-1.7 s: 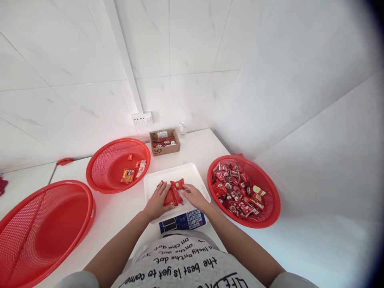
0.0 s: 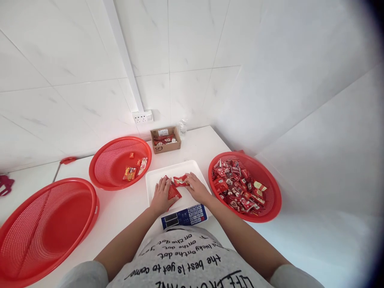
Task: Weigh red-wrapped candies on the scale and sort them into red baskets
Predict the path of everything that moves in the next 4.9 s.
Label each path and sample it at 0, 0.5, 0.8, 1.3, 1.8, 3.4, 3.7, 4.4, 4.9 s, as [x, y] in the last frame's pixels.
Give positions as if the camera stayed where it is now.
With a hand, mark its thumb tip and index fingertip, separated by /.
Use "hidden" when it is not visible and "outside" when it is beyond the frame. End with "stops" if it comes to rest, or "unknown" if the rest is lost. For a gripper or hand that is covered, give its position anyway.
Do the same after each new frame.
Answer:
right hand: [188, 186]/[183, 184] [184, 185]/[181, 183] [185, 185]/[183, 183] [191, 180]/[188, 177] [185, 180]/[177, 174] [221, 193]/[218, 190] stops

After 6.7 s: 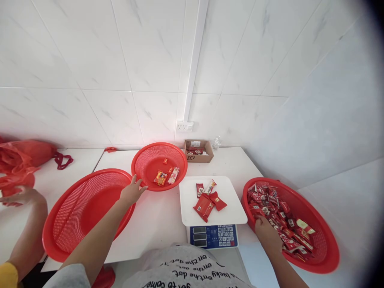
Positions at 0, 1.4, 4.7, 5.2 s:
red plastic basket: [159, 166] hidden [149, 163] [156, 163]
bunch of orange and white snack packets: [166, 175] hidden [109, 202] [109, 202]

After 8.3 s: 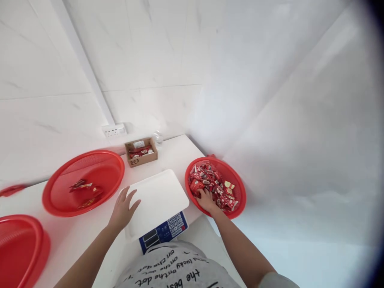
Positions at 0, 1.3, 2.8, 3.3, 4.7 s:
bunch of small red candy packets: hidden [202, 181] [153, 203] stops
left hand: [139, 200]/[137, 192] [145, 214]/[147, 207] [163, 222]/[166, 209] [157, 228]/[159, 214] [158, 214]/[159, 197]
right hand: [197, 197]/[198, 192] [201, 182]/[201, 178] [200, 192]/[201, 184] [200, 189]/[197, 188] [172, 211]/[167, 206]

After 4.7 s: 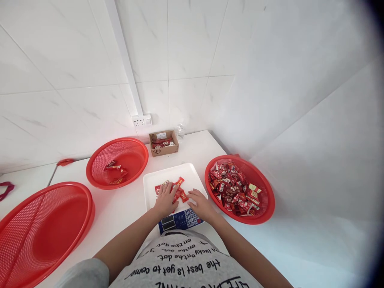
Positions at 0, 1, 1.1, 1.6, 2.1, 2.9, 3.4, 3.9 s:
left hand: [176, 201]/[178, 186] [176, 178]/[180, 171] [177, 182]/[183, 176] [165, 181]/[167, 172] [178, 196]/[173, 182] [185, 193]/[183, 181] [183, 192]/[181, 181] [181, 193]/[177, 180]
right hand: [190, 202]/[185, 196] [210, 195]/[211, 189] stops

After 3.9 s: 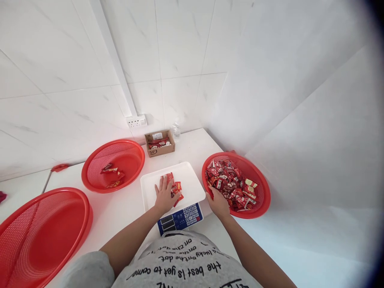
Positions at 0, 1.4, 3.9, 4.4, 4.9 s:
red plastic basket: [42, 238] [42, 238] hidden hidden [94, 227]

